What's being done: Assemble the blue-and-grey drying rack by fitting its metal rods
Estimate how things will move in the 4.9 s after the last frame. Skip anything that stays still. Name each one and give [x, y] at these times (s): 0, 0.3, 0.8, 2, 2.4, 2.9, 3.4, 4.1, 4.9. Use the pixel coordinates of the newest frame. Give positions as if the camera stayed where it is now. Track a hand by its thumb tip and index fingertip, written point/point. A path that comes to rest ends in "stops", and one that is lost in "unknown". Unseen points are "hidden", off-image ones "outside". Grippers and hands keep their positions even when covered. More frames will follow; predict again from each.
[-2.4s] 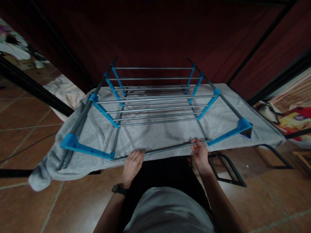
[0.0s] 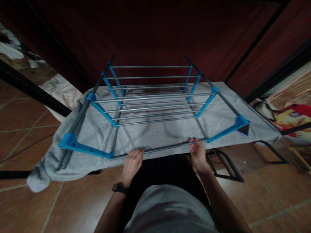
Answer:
right hand: [195, 141]/[197, 141] [194, 141]/[196, 141] [195, 141]/[196, 141] [195, 141]/[196, 141] [193, 143]/[193, 141] [192, 144]/[192, 142] [195, 144]/[193, 147] [208, 147]/[210, 142] unknown

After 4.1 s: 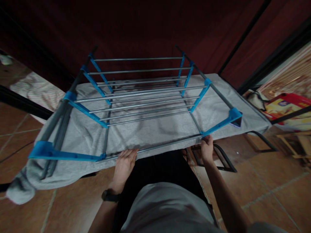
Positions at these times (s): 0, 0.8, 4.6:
blue-and-grey drying rack: [143, 97] hidden [147, 104]
left hand: [136, 155]/[139, 150] [135, 157]/[141, 151] [89, 151]/[100, 150]

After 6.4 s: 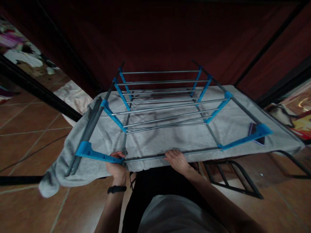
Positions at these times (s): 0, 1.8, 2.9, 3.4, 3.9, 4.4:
left hand: [115, 154]/[120, 154] [107, 161]/[118, 156] [155, 160]/[151, 158] [155, 159]/[151, 159] [146, 148]/[148, 149] [120, 131]/[110, 128]
right hand: [165, 159]/[167, 158] [164, 159]/[166, 157] [164, 159]/[165, 158] [164, 159]/[165, 158] [164, 158]/[165, 157] [164, 144]/[159, 142]

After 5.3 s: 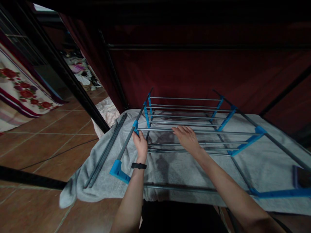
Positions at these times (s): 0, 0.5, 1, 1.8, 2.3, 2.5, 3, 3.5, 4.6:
left hand: [141, 131]/[137, 127] [140, 131]/[137, 128] [140, 131]/[136, 127] [140, 131]/[138, 127] [140, 131]/[139, 128] [140, 131]/[138, 128] [140, 131]/[138, 128] [142, 148]/[136, 141] [144, 143]/[141, 137]
right hand: [175, 134]/[172, 131] [175, 133]/[172, 131] [175, 134]/[172, 131] [175, 133]/[172, 130] [175, 133]/[171, 130] [175, 133]/[171, 130] [175, 133]/[171, 128] [188, 164]/[181, 158] [177, 144]/[173, 141]

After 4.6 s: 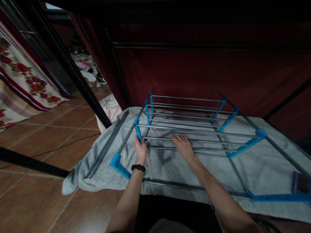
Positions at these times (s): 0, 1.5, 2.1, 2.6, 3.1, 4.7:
left hand: [143, 139]/[140, 134] [143, 139]/[142, 139] stops
right hand: [175, 142]/[171, 139] [145, 139]/[144, 139] [144, 136]/[142, 135] [144, 136]/[143, 136] [156, 148]/[151, 144] [141, 144]/[143, 142]

